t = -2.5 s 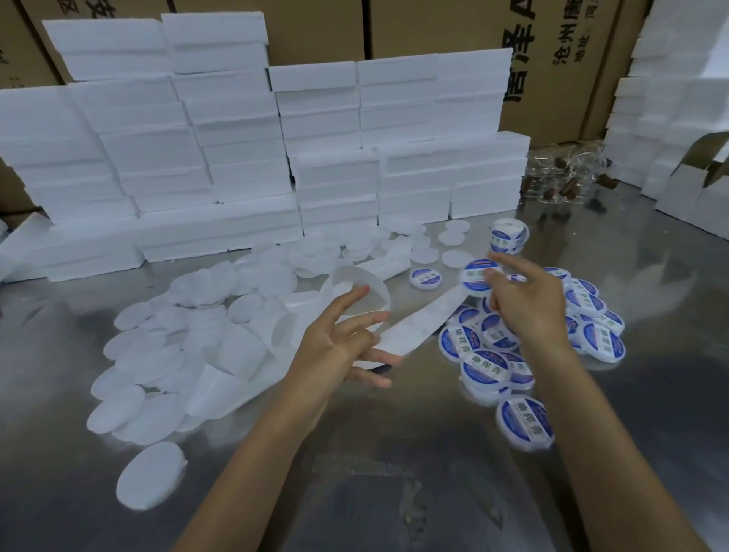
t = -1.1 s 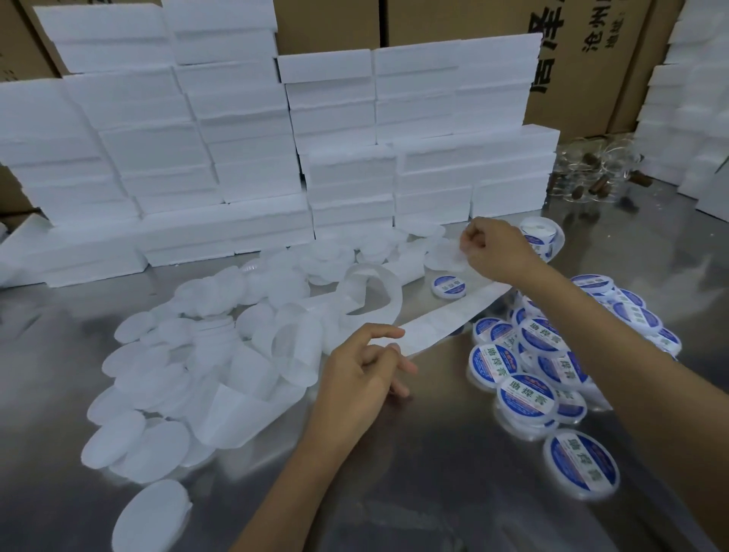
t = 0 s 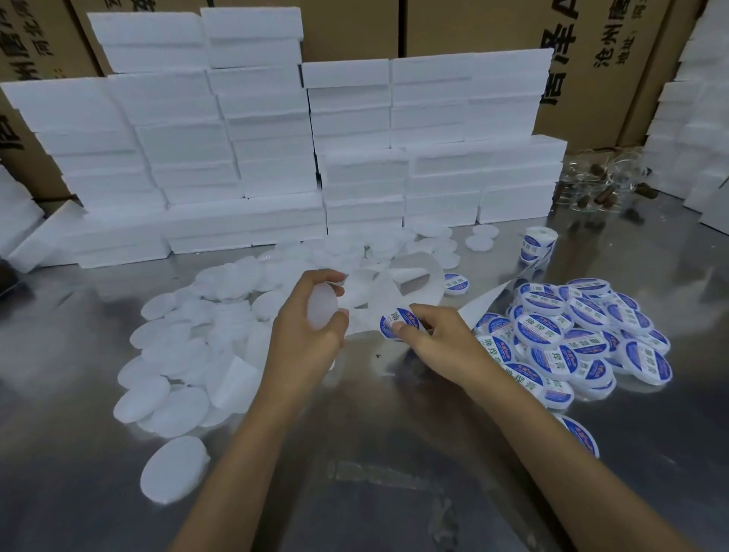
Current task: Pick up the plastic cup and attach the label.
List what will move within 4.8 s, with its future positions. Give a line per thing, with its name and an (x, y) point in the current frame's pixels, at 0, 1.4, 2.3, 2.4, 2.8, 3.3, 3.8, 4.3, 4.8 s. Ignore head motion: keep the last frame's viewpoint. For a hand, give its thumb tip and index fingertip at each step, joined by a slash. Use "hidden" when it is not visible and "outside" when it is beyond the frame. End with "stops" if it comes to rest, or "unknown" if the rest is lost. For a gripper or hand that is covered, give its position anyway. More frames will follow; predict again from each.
round white plastic cup: (322, 305) (329, 329) (350, 309) (361, 310) (371, 310) (372, 308) (384, 311) (385, 317) (391, 316)
round blue sticker label: (398, 324) (395, 288) (391, 294) (376, 306) (375, 309) (374, 307) (384, 310) (385, 316) (391, 315)
white label backing strip: (382, 315) (380, 329) (393, 349) stops
left hand: (341, 309)/(345, 277) (342, 326)/(346, 319) (316, 271)/(352, 268) (315, 272)/(356, 267) (324, 275)/(368, 270) (357, 281)/(372, 261) (339, 283)/(384, 283) (364, 296)/(399, 287) (399, 320)/(390, 284)
right hand: (395, 321)/(402, 342) (403, 297)/(400, 281) (389, 303)/(395, 281) (373, 315)/(380, 289) (369, 315)/(381, 291) (367, 313)/(380, 291) (362, 315)/(408, 319) (386, 298)/(417, 338) (409, 288)/(406, 321)

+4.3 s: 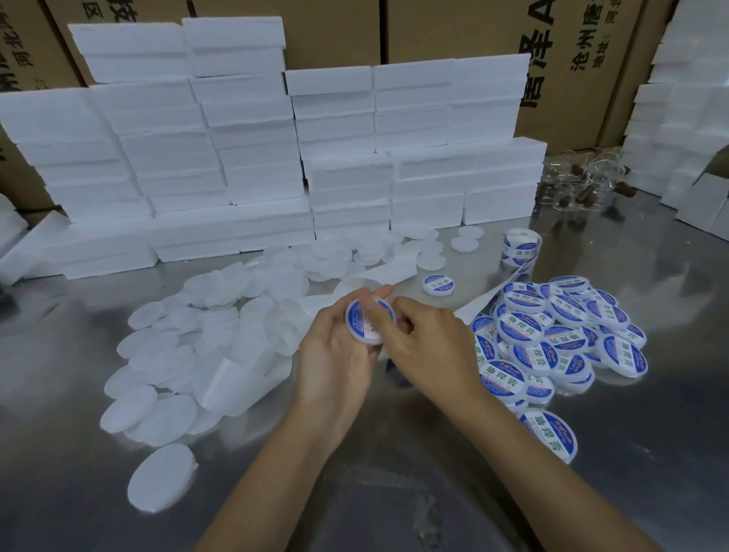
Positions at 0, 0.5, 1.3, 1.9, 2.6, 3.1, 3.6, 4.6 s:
round white plastic cup: (369, 320) (375, 318) (427, 293) hidden hidden hidden hidden hidden
round white plastic cup: (431, 262) (431, 262) (431, 262) (431, 262) (423, 254) (410, 255) (321, 310) (329, 323)
round blue sticker label: (369, 319) (375, 317) (427, 292) hidden hidden hidden hidden hidden
white label backing strip: (469, 311) (469, 311) (469, 311) (469, 311) (469, 311) (469, 311) (469, 311) (367, 356)
left hand: (347, 299)/(382, 290) (383, 322)/(373, 287) (392, 337)/(385, 292) (355, 344)/(373, 341) (351, 338)/(368, 335) (346, 319)/(358, 314) (321, 304)/(324, 273) (364, 312)/(344, 294)
right hand: (368, 300)/(401, 339) (392, 290)/(391, 323) (438, 272)/(455, 307) (503, 264)/(507, 274) (427, 266)/(444, 260) (429, 245)/(422, 252) (393, 322)/(373, 300) (374, 309)/(373, 304)

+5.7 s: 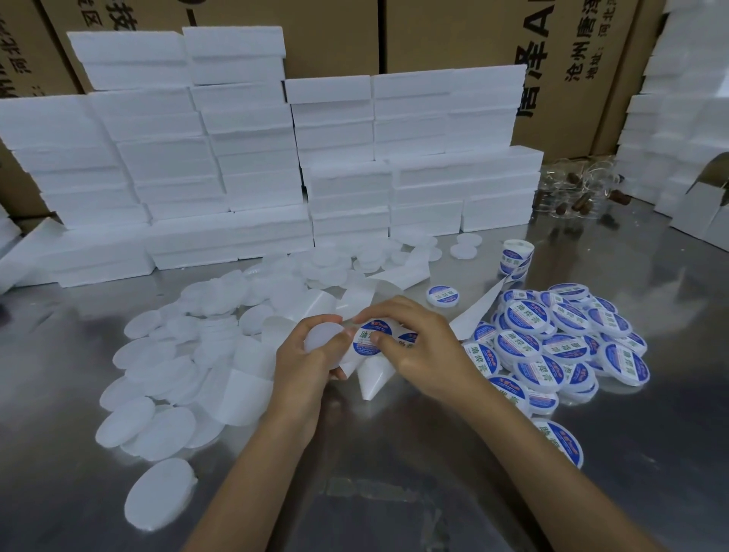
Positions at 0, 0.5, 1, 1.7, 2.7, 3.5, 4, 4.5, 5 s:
round white plastic cup: (325, 339) (324, 340) (316, 337) (356, 316) (368, 318) (387, 332) (372, 327) (365, 333) (366, 335)
round blue sticker label: (371, 337) (371, 340) (388, 298) (365, 314) (368, 316) (388, 331) (373, 325) (365, 331) (365, 337)
white label backing strip: (374, 370) (373, 372) (365, 344) (479, 315) stops
left hand: (347, 329)/(340, 316) (347, 329)/(336, 316) (335, 320)/(326, 314) (310, 287)/(363, 284) (330, 292)/(371, 290) (390, 334)/(390, 304) (369, 307)/(354, 308) (356, 305)/(357, 308) (362, 311)/(358, 308)
right hand: (373, 335)/(358, 319) (373, 337)/(358, 333) (386, 303)/(390, 290) (356, 320)/(367, 296) (341, 326)/(398, 293) (396, 293)/(410, 348) (388, 302)/(395, 335) (360, 325)/(393, 341) (371, 314)/(397, 338)

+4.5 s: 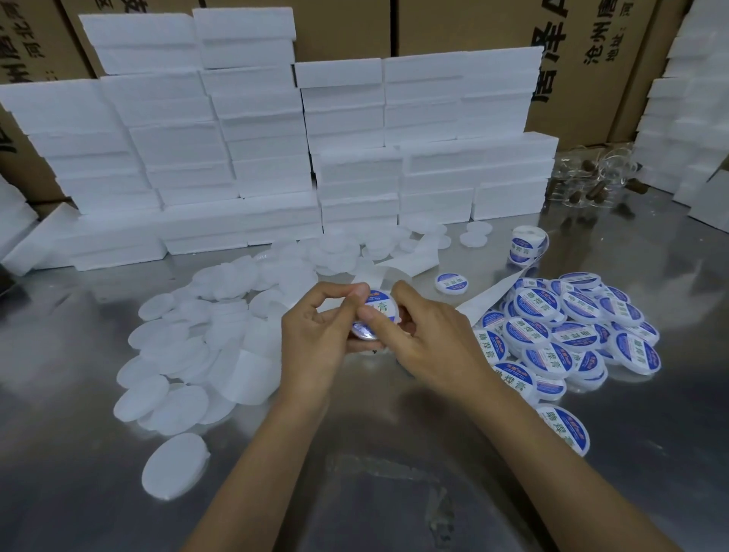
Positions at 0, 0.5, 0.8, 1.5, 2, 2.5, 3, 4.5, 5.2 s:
round white plastic cup: hidden hidden hidden hidden hidden (288, 260) (280, 240) (339, 311) (381, 300)
round blue sticker label: hidden hidden hidden hidden hidden hidden hidden (397, 308) (387, 297)
white label backing strip: (484, 302) (484, 302) (484, 302) (484, 302) (484, 302) (484, 302) (409, 326) (385, 344) (499, 298)
left hand: (365, 288)/(366, 291) (371, 295)/(367, 292) (359, 287)/(366, 298) (347, 319)/(362, 316) (281, 250)/(285, 240) (299, 266)/(284, 275) (278, 229)/(290, 228) (367, 316)/(343, 279) (331, 272)/(384, 269)
right hand: (369, 308)/(401, 325) (380, 297)/(405, 322) (378, 306)/(413, 330) (564, 283)/(567, 312) (433, 295)/(444, 315) (440, 287)/(446, 310) (404, 351)/(409, 331) (393, 315)/(392, 307) (382, 300)/(391, 278)

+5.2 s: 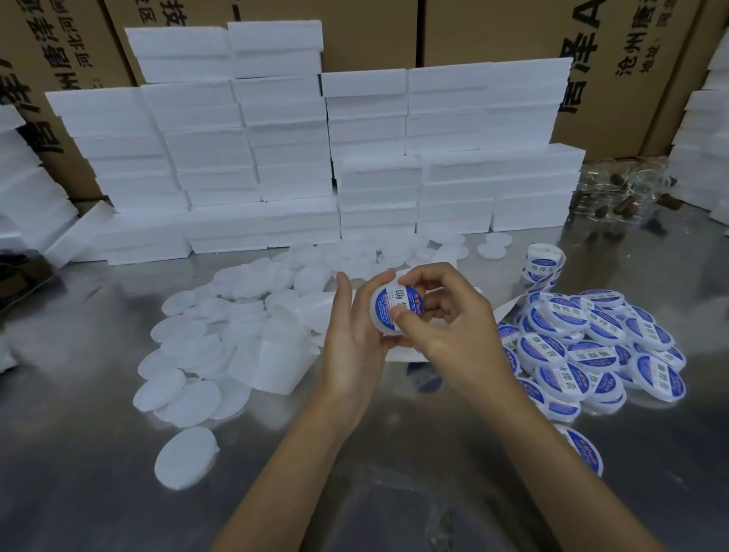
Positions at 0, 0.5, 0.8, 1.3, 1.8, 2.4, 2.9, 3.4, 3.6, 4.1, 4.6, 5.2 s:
round white plastic cup: (392, 308) (398, 310) (388, 310) (399, 315) (417, 321) (397, 326) (387, 332) (546, 308) (542, 318) hidden hidden hidden
round white plastic cup: hidden hidden hidden hidden hidden hidden hidden hidden hidden hidden (357, 267) (429, 289)
round blue sticker label: (398, 306) (399, 310) (390, 310) (399, 314) (417, 319) (398, 328) (387, 332) (546, 308) (542, 317) hidden hidden hidden
left hand: (344, 278)/(397, 278) (359, 280)/(403, 281) (356, 279)/(398, 284) (353, 274)/(400, 275) (422, 334)/(432, 292) (394, 300)/(414, 304) (369, 289)/(394, 309) (383, 318)/(402, 310) (380, 322)/(400, 314) (338, 242)/(345, 235) (365, 270)/(346, 267) (425, 299)/(436, 284)
right hand: (393, 308)/(402, 287) (394, 313)/(403, 290) (388, 311)/(395, 284) (376, 319)/(393, 304) (430, 285)/(428, 334) (407, 302)/(419, 342) (385, 317)/(412, 349) (537, 300)/(560, 331) (554, 317)/(582, 342) (433, 317)/(440, 330) (442, 307)/(443, 317) (444, 281)/(422, 295)

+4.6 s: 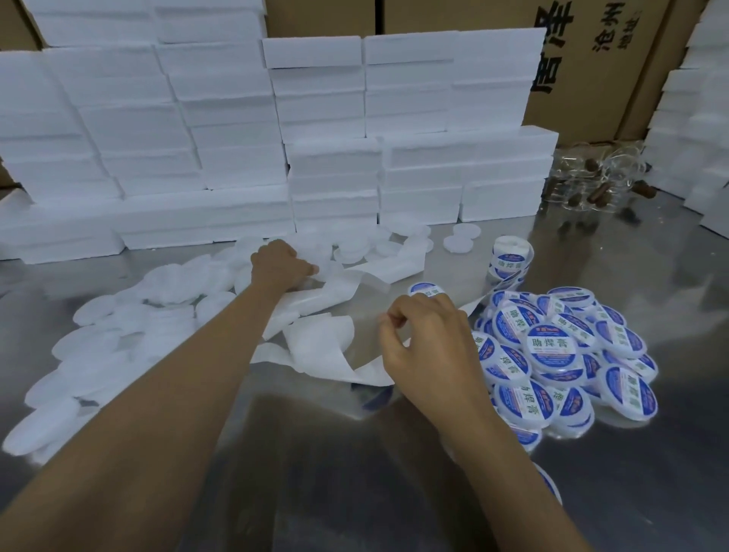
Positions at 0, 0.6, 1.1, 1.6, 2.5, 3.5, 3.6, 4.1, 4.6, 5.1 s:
round white plastic cup: (308, 264) (367, 297) (301, 318) (301, 341) (302, 347) (298, 343) (291, 337) (329, 328) stops
round blue sticker label: hidden hidden hidden (358, 351) (353, 351) (356, 310) (363, 303) (329, 325) stops
white label backing strip: (359, 371) (359, 371) (359, 371) (334, 357) (319, 375) (316, 384) (299, 428) stops
left hand: (316, 267)/(296, 264) (360, 311)/(371, 294) (306, 316)/(328, 283) (312, 353)/(331, 309) (325, 353)/(330, 318) (319, 351)/(321, 305) (315, 334)/(302, 283) (265, 287)/(342, 288) (284, 292)/(345, 285) (291, 301)/(342, 292)
right hand: (387, 315)/(390, 327) (386, 287)/(362, 303) (365, 375)/(354, 348) (366, 355)/(354, 354) (354, 352)/(338, 335) (356, 326)/(359, 297) (361, 320)/(362, 281) (325, 331)/(325, 302) (324, 333)/(327, 301) (313, 334)/(333, 289)

